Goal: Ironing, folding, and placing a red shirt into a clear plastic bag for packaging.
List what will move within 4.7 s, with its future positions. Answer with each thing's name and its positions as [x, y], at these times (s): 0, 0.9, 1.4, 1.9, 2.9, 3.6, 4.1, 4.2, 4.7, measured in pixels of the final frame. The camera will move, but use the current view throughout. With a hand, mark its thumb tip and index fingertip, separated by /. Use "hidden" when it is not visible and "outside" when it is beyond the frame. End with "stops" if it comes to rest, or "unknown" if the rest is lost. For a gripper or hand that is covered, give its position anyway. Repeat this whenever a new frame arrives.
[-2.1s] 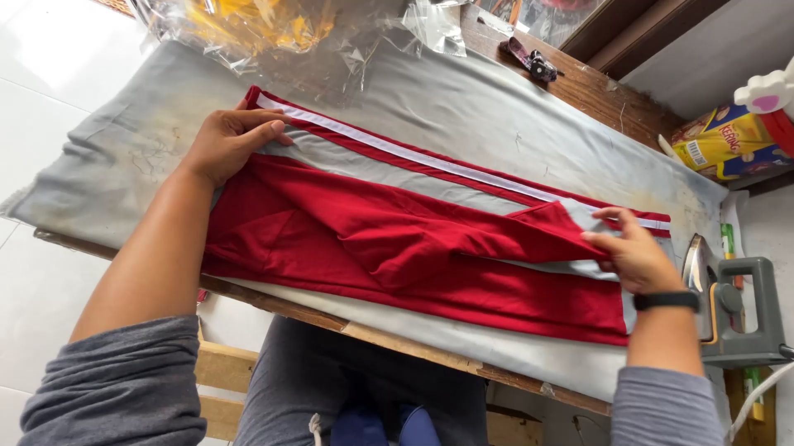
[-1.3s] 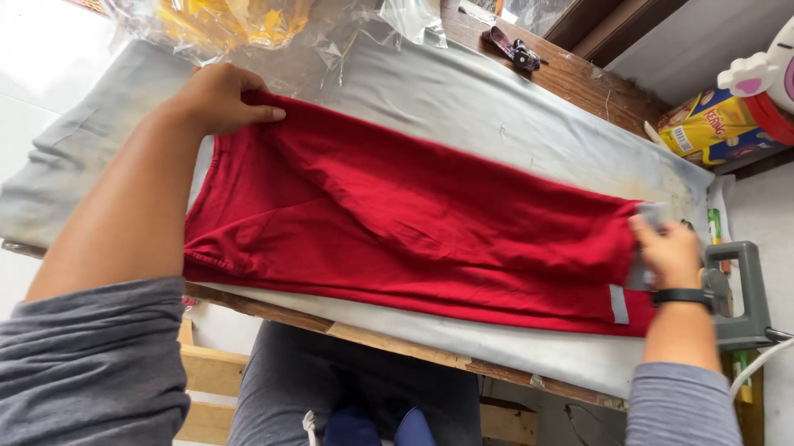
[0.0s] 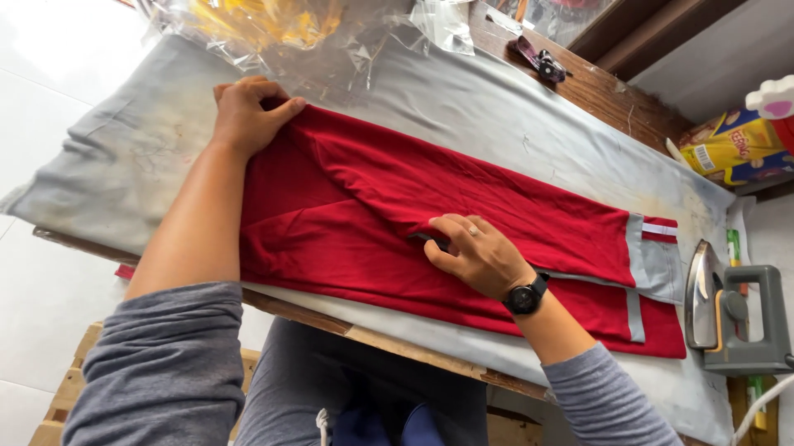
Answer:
red shirt with grey V-neck: [440, 233] [438, 234] [444, 229] [444, 229] [477, 242] stops
grey clothes iron: [732, 312] [732, 312] [732, 312] [732, 312] [710, 307] [522, 194] [445, 172] [444, 172] [415, 171]
left hand: [302, 103]/[291, 111] [291, 94]/[291, 105] [289, 89]/[281, 109] [294, 96]/[269, 109] [411, 281]/[423, 252] [408, 283]/[407, 284] [284, 125]/[258, 102] [277, 129]/[260, 113] [285, 123]/[268, 106]
right hand: [454, 233]/[431, 247] [414, 269]/[388, 265] [406, 267]/[392, 266] [469, 228]/[463, 212] [733, 270]/[726, 273] [480, 190]/[523, 171] [399, 162]/[444, 153] [398, 154]/[443, 148] [367, 169]/[408, 151]

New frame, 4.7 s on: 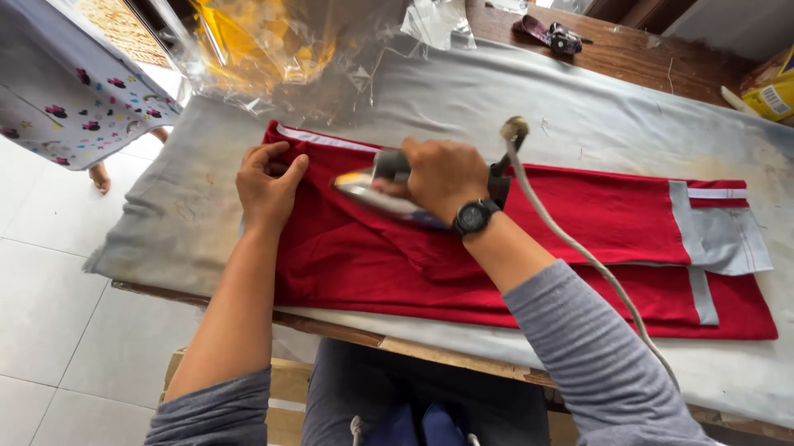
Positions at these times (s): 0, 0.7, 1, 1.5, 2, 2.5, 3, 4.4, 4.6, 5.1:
red shirt with grey V-neck: [496, 245] [496, 245] [496, 245] [496, 245] [496, 245] [496, 245] [494, 248] [436, 231] [432, 230] [421, 229]
grey clothes iron: [416, 190] [498, 233] [487, 243] [584, 222] [765, 256] outside stops
left hand: [302, 158]/[285, 145] [324, 172]/[285, 140] [313, 169]/[282, 140] [305, 171]/[286, 143] [490, 246]/[488, 194] [511, 305]/[514, 233] [511, 321]/[517, 233] stops
right hand: [379, 190]/[416, 165] [458, 245]/[491, 211] [450, 257]/[480, 221] [540, 221]/[585, 195] [761, 208]/outside [781, 225]/outside [744, 226]/[762, 229] [568, 267]/[559, 230] [554, 265]/[551, 231] [575, 200]/[608, 169]

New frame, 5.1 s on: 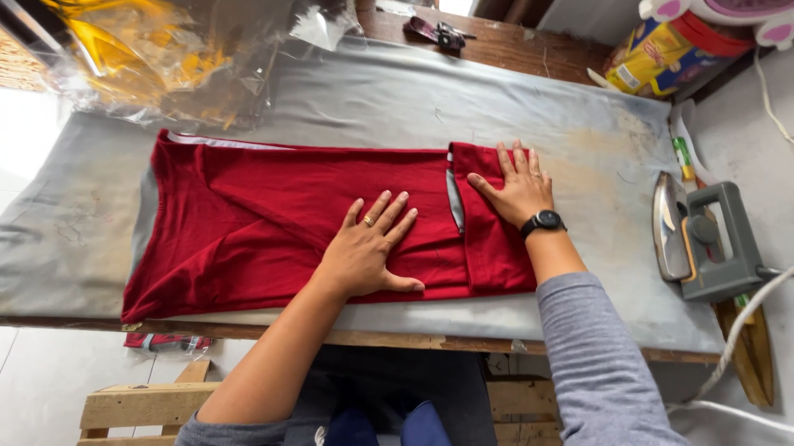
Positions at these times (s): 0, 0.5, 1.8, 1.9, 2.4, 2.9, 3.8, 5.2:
red shirt with grey V-neck: [341, 223] [341, 223] [341, 223] [341, 223] [341, 223] [341, 223] [341, 223] [473, 224]
grey clothes iron: [702, 238] [702, 238] [510, 249] [520, 269] [634, 230] [645, 243] [574, 201] [616, 264]
left hand: [418, 291]/[415, 213] [419, 292]/[415, 213] [420, 295]/[409, 211] [420, 294]/[409, 212] [420, 284]/[419, 231] [476, 297]/[484, 288] [480, 296]/[480, 298] [377, 257]/[385, 227]
right hand: [470, 177]/[498, 147] [474, 303]/[527, 241] [484, 230]/[536, 235] [503, 259]/[556, 261] [609, 191]/[656, 175] [551, 206]/[578, 177] [571, 152]/[615, 161] [613, 199]/[584, 136]

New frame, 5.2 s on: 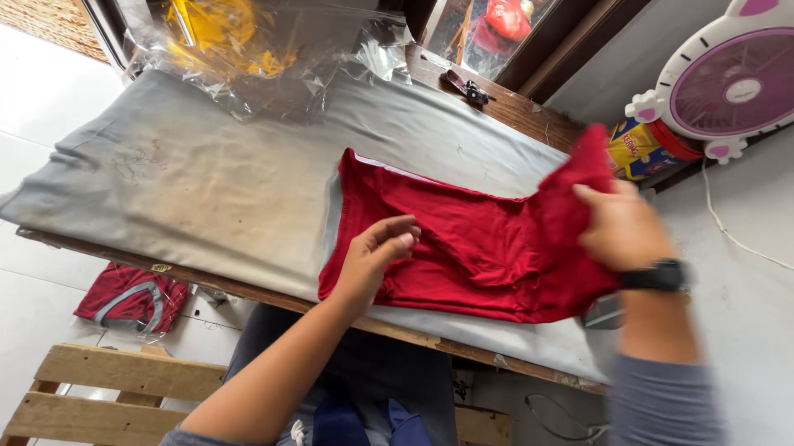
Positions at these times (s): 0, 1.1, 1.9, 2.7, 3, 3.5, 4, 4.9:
red shirt with grey V-neck: [478, 242] [409, 234] stops
grey clothes iron: [605, 297] [605, 297] [605, 297] [457, 216] [414, 163] [457, 207] [485, 203] [531, 306]
left hand: [409, 240]/[416, 220] [359, 208]/[351, 183] [363, 300]/[357, 247] [341, 290]/[348, 287] [328, 289]/[339, 298] [355, 236]/[351, 220] [375, 197]/[363, 160] [358, 238]/[346, 193]
right hand: [595, 239]/[578, 187] [457, 232]/[463, 209] [454, 287]/[478, 249] [436, 225]/[469, 210] [390, 156]/[434, 154] [445, 203]/[486, 203] [477, 185]/[518, 199] [526, 250]/[563, 269]

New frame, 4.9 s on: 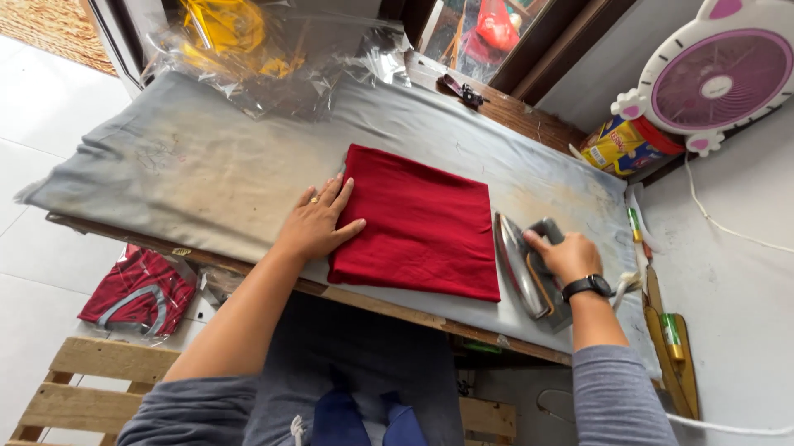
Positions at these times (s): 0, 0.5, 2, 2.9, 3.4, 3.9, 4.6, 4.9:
red shirt with grey V-neck: [416, 225] [416, 225] [416, 225] [416, 225] [416, 225] [468, 186] [416, 222] [422, 221]
grey clothes iron: [531, 269] [439, 244] [485, 247] [531, 246] [574, 247] stops
left hand: [365, 225]/[352, 185] [355, 271]/[337, 207] [405, 217]/[389, 185] [404, 219]/[389, 187] [401, 221]/[387, 189] [399, 152]/[425, 151] [365, 160]/[338, 133] [359, 174]/[335, 146]
right hand: [524, 234]/[559, 253] [417, 224]/[455, 213] [469, 213]/[510, 221] [529, 223]/[569, 238] [469, 226]/[493, 206] [507, 173]/[469, 142] [439, 281]/[426, 255] [478, 248]/[503, 208]

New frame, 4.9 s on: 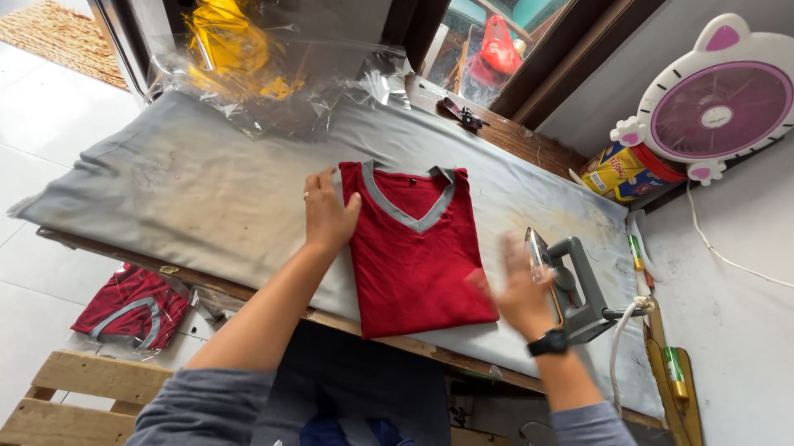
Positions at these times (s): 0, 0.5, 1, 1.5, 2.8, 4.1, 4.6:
grey clothes iron: [568, 287] [524, 250] [445, 180] [450, 216] [472, 274] [351, 198] [321, 221]
left hand: [356, 199]/[334, 170] [391, 245]/[374, 206] [392, 244]/[365, 200] [392, 243]/[371, 200] [390, 246]/[370, 203] [358, 232]/[342, 189] [358, 228]/[340, 192]
right hand: [475, 276]/[501, 237] [531, 218]/[559, 241] [462, 166]/[492, 183] [470, 187]/[501, 207] [487, 233]/[520, 253] [386, 186]/[422, 191] [410, 206]/[452, 216]

